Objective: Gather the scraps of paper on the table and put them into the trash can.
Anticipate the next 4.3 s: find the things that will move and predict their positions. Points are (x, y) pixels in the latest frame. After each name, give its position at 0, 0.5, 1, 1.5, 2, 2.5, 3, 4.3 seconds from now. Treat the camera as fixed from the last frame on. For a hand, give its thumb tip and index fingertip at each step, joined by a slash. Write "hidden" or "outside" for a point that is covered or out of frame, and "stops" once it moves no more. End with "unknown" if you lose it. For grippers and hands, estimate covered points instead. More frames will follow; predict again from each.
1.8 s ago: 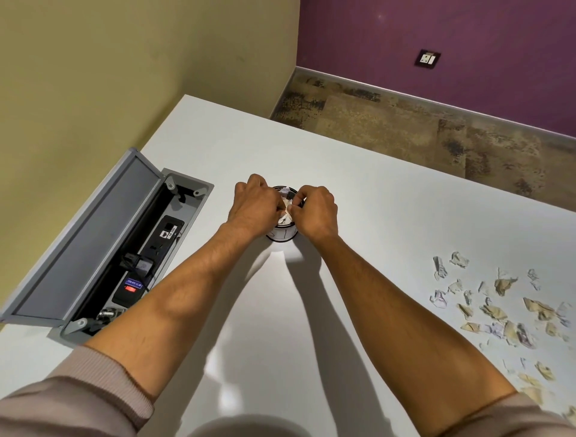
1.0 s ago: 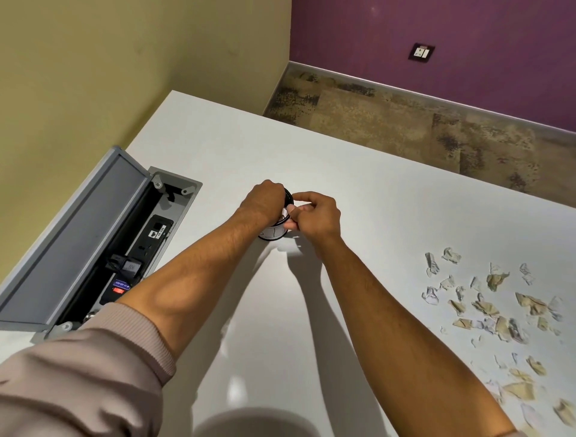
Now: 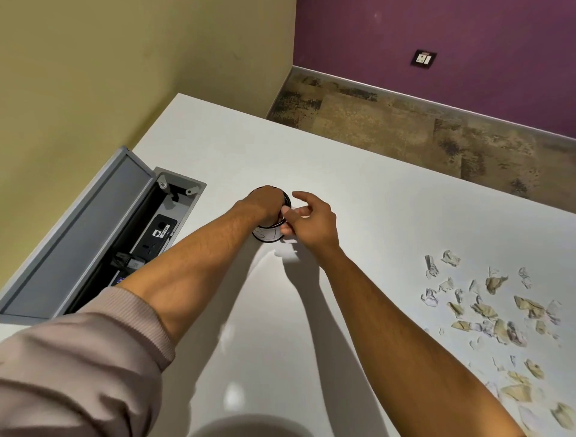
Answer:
left hand: (276, 212)/(278, 217) (263, 194)/(273, 195) (268, 350)/(276, 334) outside outside outside outside outside
right hand: (289, 210)/(294, 197) (304, 213)/(300, 208) (333, 355)/(332, 334) outside outside outside outside outside

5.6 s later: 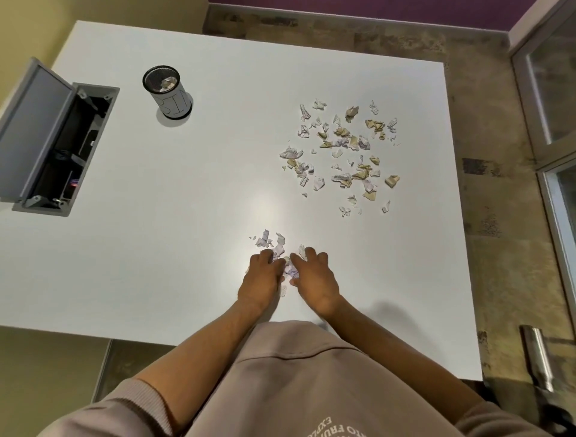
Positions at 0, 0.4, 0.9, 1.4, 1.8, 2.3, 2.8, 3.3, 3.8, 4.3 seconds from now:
bunch of white and yellow paper scraps: (277, 260) (280, 263) (281, 258) (253, 225) (208, 170) (155, 90) (160, 73) (144, 67) stops
bunch of white and lilac paper scraps: (296, 263) (297, 267) (309, 262) (293, 225) (252, 179) (200, 112) (191, 92) (186, 85) (176, 64) (156, 77)
left hand: (279, 272)/(279, 276) (275, 268)/(281, 267) (279, 263)/(277, 255) (255, 232)/(252, 225) (216, 180)/(211, 171) (168, 101)/(162, 94) (157, 82)/(163, 76) (148, 62)/(151, 58) (170, 147)/(165, 136) (170, 148)/(165, 136)
right hand: (294, 277)/(293, 256) (309, 270)/(300, 266) (303, 256)/(304, 252) (289, 218)/(292, 210) (248, 172)/(252, 165) (197, 102)/(197, 95) (187, 85)/(188, 80) (181, 79)/(182, 73) (169, 54)/(172, 50) (159, 76)/(153, 77)

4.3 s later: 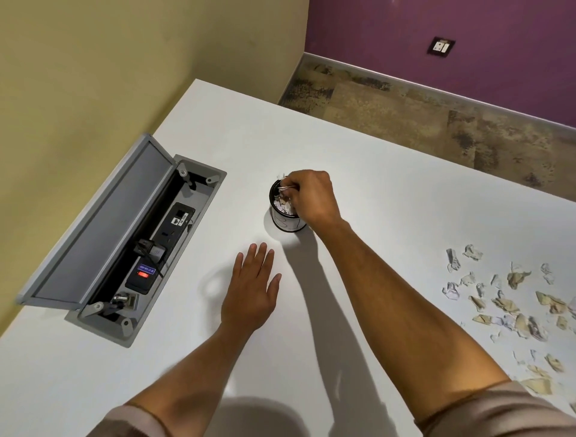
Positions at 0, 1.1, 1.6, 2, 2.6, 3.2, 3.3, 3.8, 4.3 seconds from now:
bunch of white and lilac paper scraps: (286, 189) (281, 198) (282, 201) (285, 199) (289, 196) stops
left hand: (275, 275)/(269, 251) (276, 275)/(269, 251) (276, 275)/(268, 251) (276, 275)/(269, 251) (276, 276)/(269, 254) (309, 320)/(312, 293) (330, 347)/(331, 317) outside outside
right hand: (292, 191)/(284, 190) (294, 199)/(284, 201) (295, 198)/(283, 195) (288, 199)/(283, 203) (300, 194)/(290, 198) (393, 324)/(385, 315) (408, 359)/(402, 344) outside outside

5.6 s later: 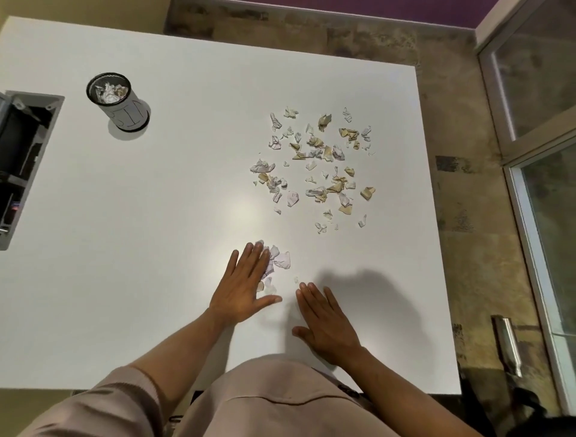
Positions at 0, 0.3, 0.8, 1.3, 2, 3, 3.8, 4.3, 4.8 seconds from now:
bunch of pale lilac paper scraps: (273, 264) (278, 259) (270, 256) (270, 256) (270, 256) (276, 258) (270, 262) (270, 264) (245, 248)
bunch of tan and white paper scraps: (337, 191) (337, 191) (337, 191) (337, 191) (297, 213) (288, 238) (285, 258) (285, 265) (284, 251)
left hand: (279, 298)/(265, 253) (286, 275)/(273, 235) (245, 250)/(243, 229) (245, 249)/(243, 229) (245, 249)/(243, 230) (270, 239)/(269, 221) (271, 277)/(272, 255) (263, 264)/(268, 268) (241, 247)/(243, 243)
right hand: (294, 325)/(301, 291) (298, 313)/(304, 282) (343, 224)/(365, 209) (344, 204)/(357, 192) (305, 212)/(307, 197) (303, 244)/(308, 232) (285, 273)/(280, 255) (285, 267)/(284, 264) (276, 252)/(275, 246)

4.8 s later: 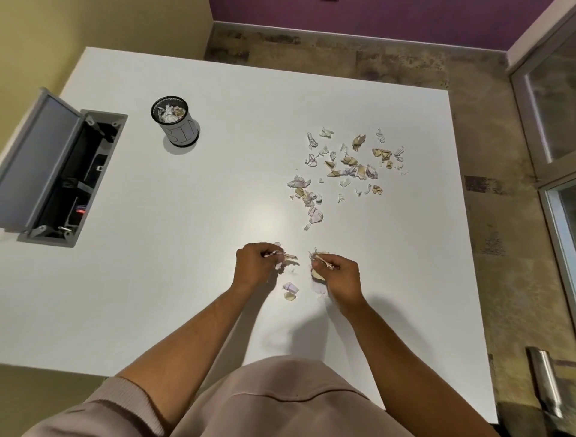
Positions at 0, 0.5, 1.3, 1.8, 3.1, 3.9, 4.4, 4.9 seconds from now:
bunch of pale lilac paper scraps: (283, 258) (223, 209) (173, 109) (182, 113) (171, 113) stops
bunch of tan and white paper scraps: (319, 263) (256, 220) (206, 156) (198, 153) (198, 163) (195, 160) (195, 152) (176, 107)
left hand: (280, 257)/(281, 253) (225, 209)/(221, 203) (167, 108)/(169, 105) (166, 117)/(170, 114) (153, 151)/(152, 149) (145, 111)/(145, 108) (142, 134)/(145, 132) (175, 183)/(171, 170)
right hand: (312, 264)/(312, 258) (250, 220)/(250, 215) (201, 153)/(200, 150) (192, 150)/(194, 149) (190, 161)/(193, 162) (189, 160)/(191, 159) (189, 151)/(190, 151) (169, 106)/(170, 101)

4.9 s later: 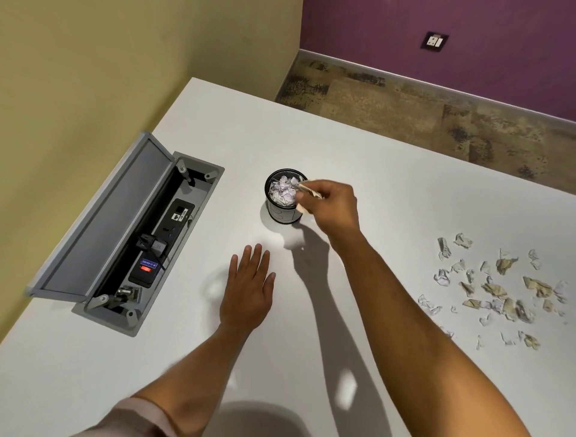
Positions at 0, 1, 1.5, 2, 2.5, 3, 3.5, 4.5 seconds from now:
bunch of tan and white paper scraps: (305, 196) (283, 191) (275, 193) (286, 191) stops
tiny white paper scrap: hidden hidden hidden hidden (307, 261) (306, 229) (304, 192) hidden
left hand: (269, 275)/(264, 252) (270, 274)/(265, 252) (270, 275)/(265, 252) (270, 274)/(264, 252) (270, 275)/(264, 252) (271, 276)/(265, 251) (270, 274)/(264, 252) (272, 285)/(268, 264)
right hand: (298, 195)/(299, 187) (290, 191)/(277, 178) (287, 197)/(279, 194) (302, 177)/(288, 174) (312, 267)/(317, 274) (318, 266)/(311, 263) (307, 191)/(303, 192) (419, 336)/(414, 326)

